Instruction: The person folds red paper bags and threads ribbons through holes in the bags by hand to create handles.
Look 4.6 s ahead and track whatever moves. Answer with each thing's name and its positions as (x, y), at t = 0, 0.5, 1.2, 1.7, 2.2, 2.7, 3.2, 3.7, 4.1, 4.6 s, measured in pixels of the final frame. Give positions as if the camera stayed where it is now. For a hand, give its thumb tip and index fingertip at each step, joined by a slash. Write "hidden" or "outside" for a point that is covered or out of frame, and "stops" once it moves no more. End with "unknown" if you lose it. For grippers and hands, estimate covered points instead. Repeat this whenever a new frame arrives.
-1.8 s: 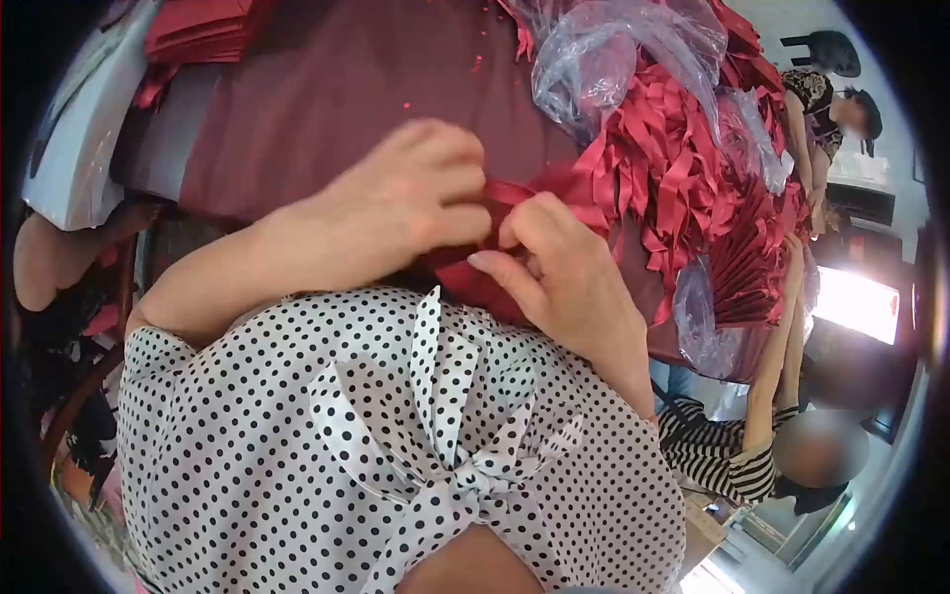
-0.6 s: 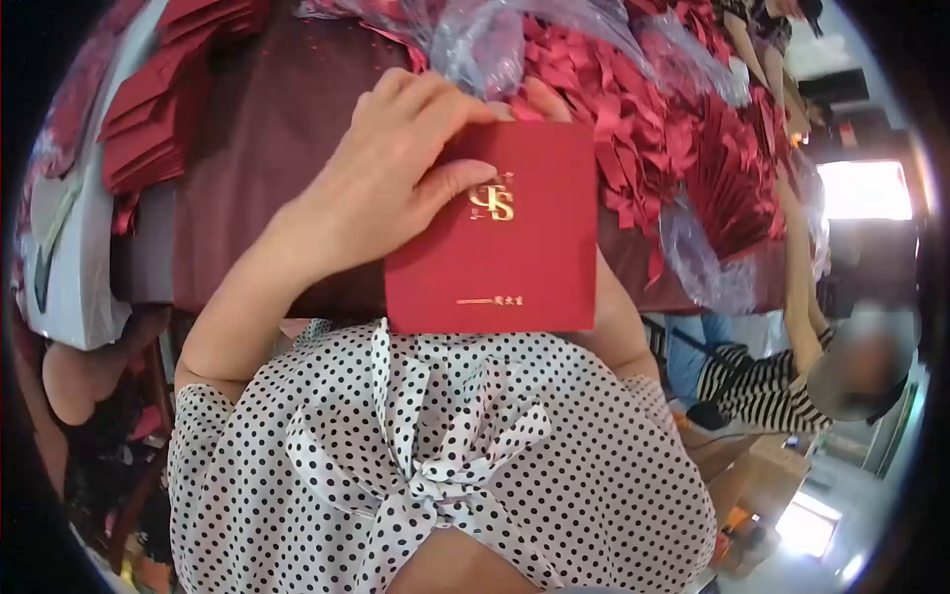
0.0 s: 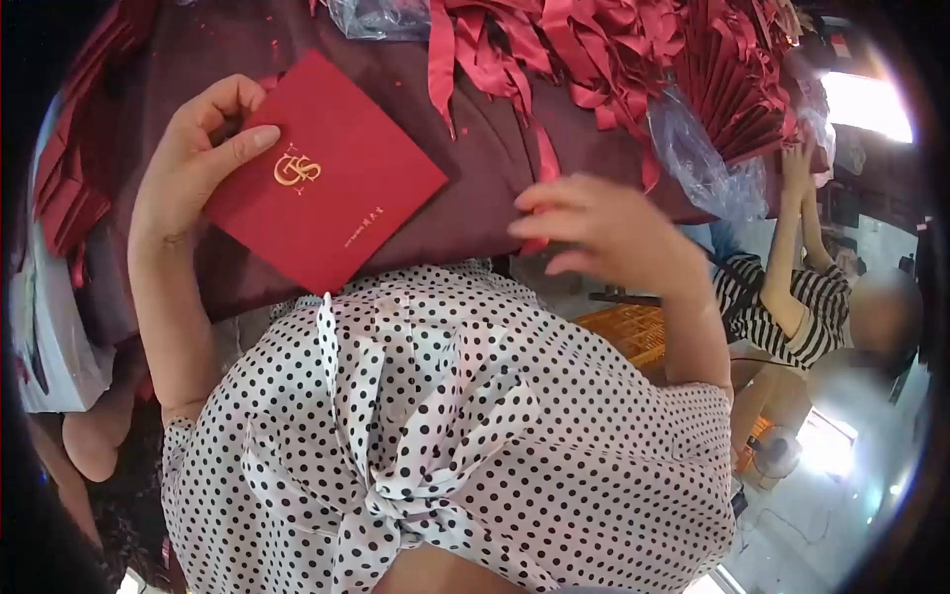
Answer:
red paper bag with gold logo: (324, 175) (325, 193) (328, 185) (293, 204) (288, 209) (294, 215) (308, 220) (321, 203) (335, 187) (304, 217)
red satin ribbon: (543, 163) (514, 108) (476, 129) (361, 103) (347, 112) (314, 106) (323, 131) (327, 120) (462, 119) (313, 221)
left hand: (269, 126)/(257, 120) (280, 142)/(282, 130) (285, 129)/(286, 132) (272, 135)/(278, 124) (265, 142)/(267, 140) (269, 138)/(267, 142) (289, 144)/(287, 134) (234, 138)/(219, 129) (282, 185)/(266, 171) (279, 188)/(247, 185)
right hand: (574, 228)/(567, 200) (530, 18)/(549, 34) (397, 37)/(410, 25) (315, 122)/(313, 109) (301, 121)/(301, 111) (278, 148)/(273, 111) (306, 160)/(296, 123) (338, 139)/(312, 90) (655, 246)/(675, 178) (338, 178)/(291, 153)

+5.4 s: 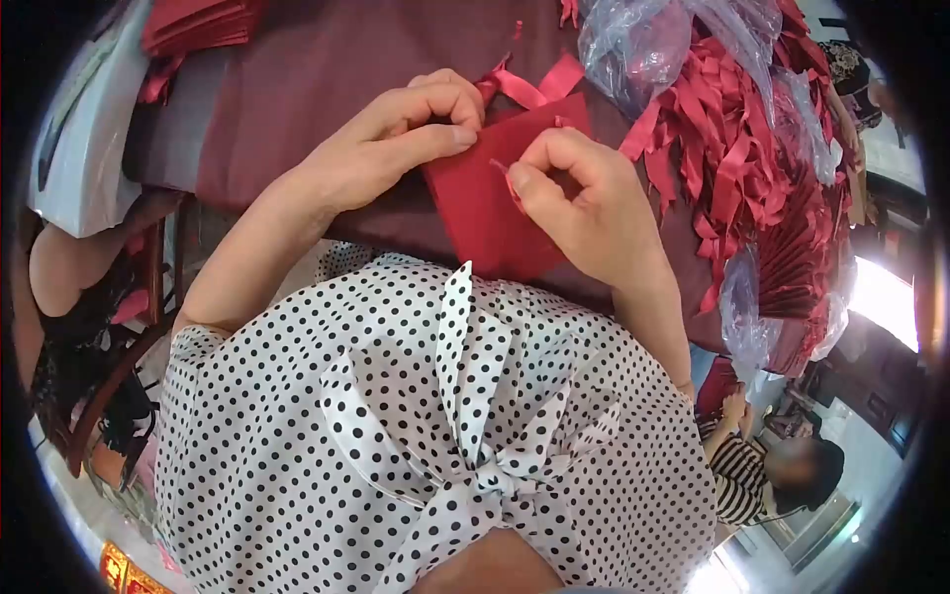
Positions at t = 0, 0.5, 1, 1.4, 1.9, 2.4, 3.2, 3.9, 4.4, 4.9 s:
red paper bag with gold logo: (497, 196) (501, 206) (511, 206) (517, 203) (515, 207) (516, 210) (496, 230) (515, 251) (518, 225) (461, 197)
red satin ribbon: (515, 186) (538, 163) (504, 183) (516, 166) (528, 173) (521, 174) (582, 161) (594, 163) (530, 135) (546, 121)
left hand: (470, 140)/(462, 150) (468, 146)/(459, 146) (483, 161)/(477, 159) (483, 157)/(480, 153) (492, 165)/(484, 155) (487, 161)/(484, 153) (470, 180)/(465, 181) (477, 210)/(477, 197) (532, 140)/(511, 130) (417, 99)/(454, 84)
right hand: (523, 178)/(534, 186) (508, 162)/(523, 167) (518, 186)/(531, 180) (534, 172)/(535, 159) (523, 184)/(537, 173) (533, 185)/(537, 174) (509, 199)/(520, 157) (526, 227)/(555, 212) (534, 276)/(572, 262) (587, 184)/(625, 173)

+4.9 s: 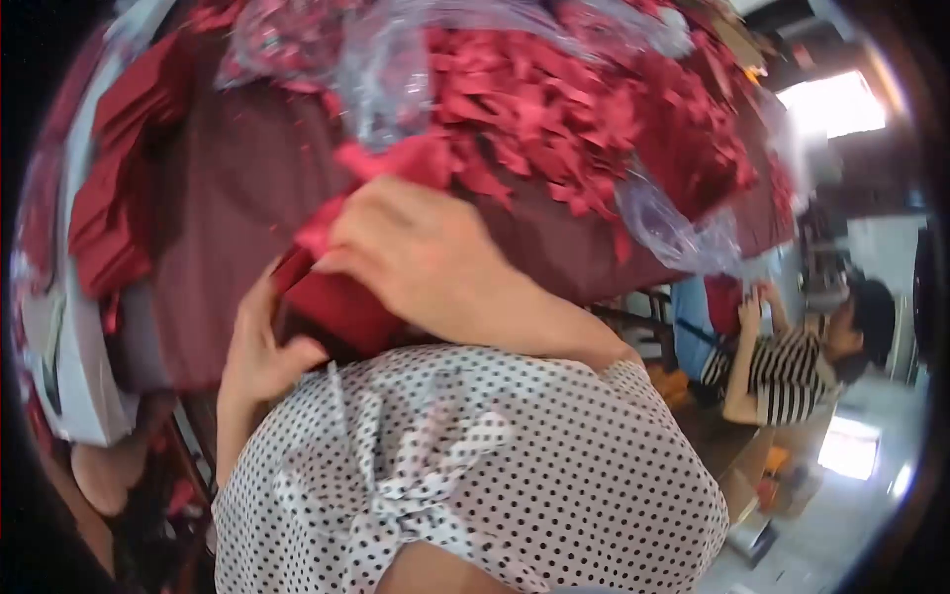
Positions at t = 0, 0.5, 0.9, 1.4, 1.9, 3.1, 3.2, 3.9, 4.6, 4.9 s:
red paper bag with gold logo: (349, 290) (456, 253) (766, 245) (737, 254) hidden hidden hidden hidden hidden hidden
red satin ribbon: (324, 226) (505, 206) (803, 237) hidden hidden hidden hidden hidden hidden hidden
stack of flat red paper bags: (111, 230) (111, 230) (111, 230) (111, 230) (111, 230) (134, 185) (129, 190) (148, 181) (300, 194) (367, 199)
red paper bag with gold logo: hidden hidden hidden hidden hidden (131, 160) (125, 165) (147, 176) (302, 187) (366, 193)
left hand: (256, 251)/(293, 215) (390, 276)/(385, 252) (429, 247)/(438, 239) (473, 273)/(478, 267) (458, 271)/(466, 261) (104, 193)/(101, 183) (107, 202)/(104, 189) (98, 233)/(83, 208) (263, 209)/(239, 166) (341, 186)/(311, 150)
right hand: (382, 248)/(404, 223) (545, 237)/(587, 181) (803, 263)/(797, 254) (774, 240)/(779, 239) (764, 288)/(765, 278) (144, 101)/(159, 139) (129, 122)/(138, 139) (141, 210)/(148, 154) (330, 196)/(391, 94) (435, 167)/(459, 131)

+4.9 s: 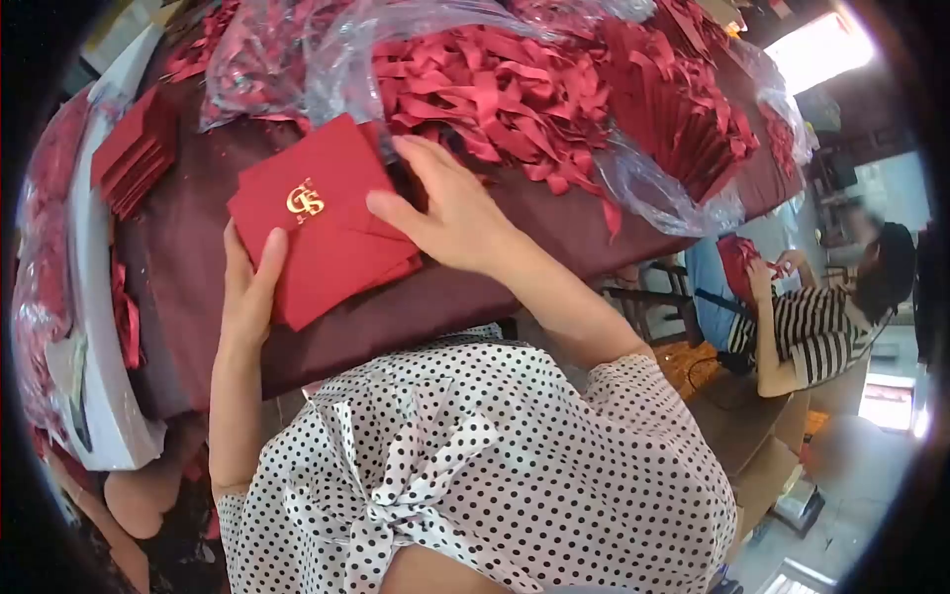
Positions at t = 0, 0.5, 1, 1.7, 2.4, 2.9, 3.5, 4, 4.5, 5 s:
stack of flat red paper bags: (327, 226) (290, 173) stops
red paper bag with gold logo: (324, 220) (342, 227) (335, 227) (349, 240) (359, 258) (357, 266) (321, 289) (351, 290) (402, 254) (394, 281)
red satin ribbon: hidden hidden hidden (389, 182) (363, 192) (305, 197) (286, 220) (335, 218) (349, 151) (318, 202)
left hand: (296, 219)/(270, 195) (263, 227)/(235, 192) (280, 221)/(262, 146) (312, 183)/(299, 166) (302, 190)/(290, 190) (297, 197)/(287, 195) (290, 227)/(292, 224) (335, 224)/(335, 204) (228, 214)/(222, 208) (318, 276)/(305, 231)
right hand: (367, 180)/(391, 142) (626, 247)/(611, 231) (621, 208)/(634, 194) (356, 146)/(349, 129) (330, 190)/(335, 181) (321, 194)/(331, 195) (336, 238)/(335, 207) (358, 232)/(366, 210) (388, 239)/(399, 209) (387, 232)/(386, 208)

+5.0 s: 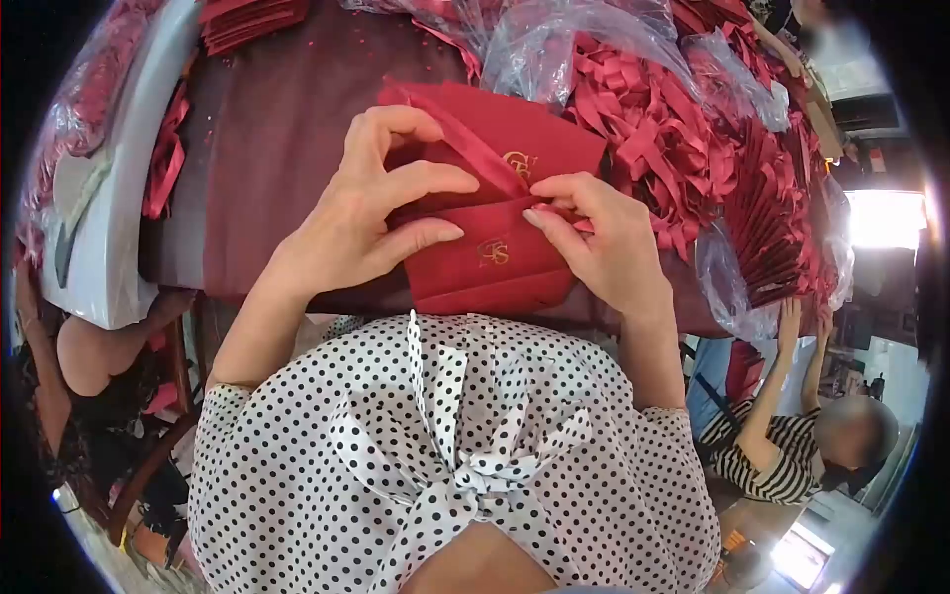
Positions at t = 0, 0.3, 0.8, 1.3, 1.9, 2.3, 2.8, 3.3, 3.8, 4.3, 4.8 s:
red paper bag with gold logo: (487, 257) (484, 253) (496, 247) (491, 242) (484, 253) (475, 258) (468, 270) (484, 289) (523, 261) (189, 108) (241, 113)
red satin ribbon: (475, 151) (506, 182) (614, 245) (510, 165) (502, 152) (504, 161) (506, 188) (532, 210) (563, 152) (157, 72) (232, 74)
left hand: (438, 226)/(450, 174) (447, 232)/(434, 212) (436, 212)/(401, 211) (459, 197)/(425, 205) (457, 187)/(431, 202) (457, 204)/(430, 202) (426, 237)/(419, 239) (456, 261)/(454, 248) (406, 126)/(399, 43) (163, 123)/(169, 109) (162, 133)/(166, 128)
right hand: (532, 217)/(543, 194) (537, 230)/(549, 192) (746, 399)/(743, 357) (499, 212)/(487, 194) (493, 220)/(483, 211) (473, 229)/(479, 223) (450, 258)/(465, 220) (491, 269)/(508, 258) (543, 270)/(556, 263) (589, 196)/(597, 165) (688, 209)/(691, 207)

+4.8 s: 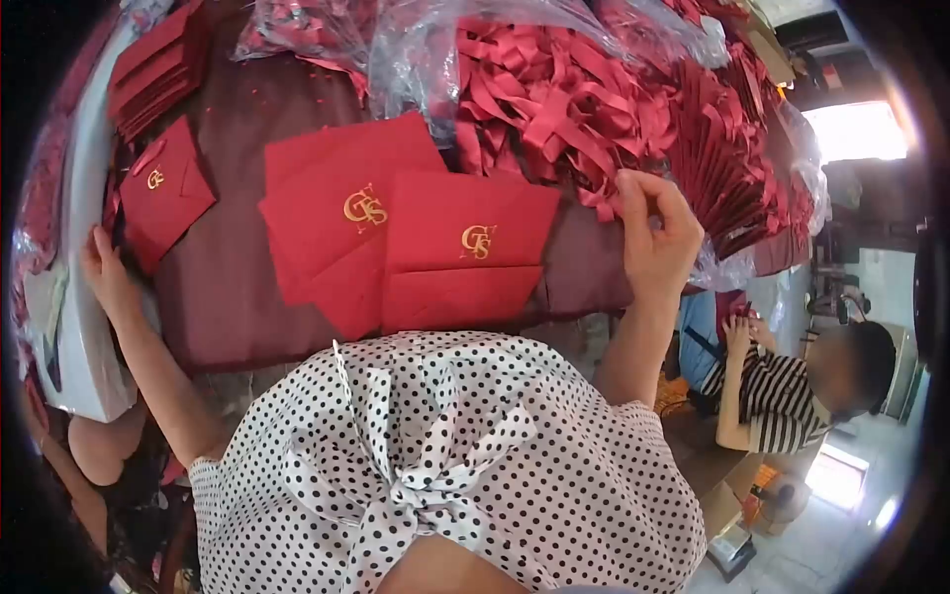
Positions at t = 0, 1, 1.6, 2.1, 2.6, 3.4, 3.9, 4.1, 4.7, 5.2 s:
red paper bag with gold logo: (465, 249) (408, 248) (398, 266) (399, 248) (371, 271) (381, 270) (393, 267) (391, 269) (391, 281) (413, 275)
red satin ribbon: (609, 193) (565, 203) (477, 171) (598, 170) (449, 171) (453, 179) (436, 182) (443, 180) (425, 186) (449, 193)
left hand: (109, 215)/(112, 207) (343, 221)/(354, 169) (366, 228)/(369, 201) (357, 219)/(357, 206) (349, 239)/(348, 223) (380, 192)/(379, 200) (387, 196)/(382, 202) (384, 200)/(378, 206) (371, 214)/(360, 204) (395, 229)/(408, 214)
right hand: (618, 189)/(623, 186) (603, 182)/(581, 189) (448, 228)/(463, 215) (663, 194)/(660, 181) (405, 218)/(415, 203) (425, 211)/(438, 190) (417, 211)/(435, 200) (417, 214)/(437, 199) (401, 226)/(424, 207) (423, 235)/(440, 196)

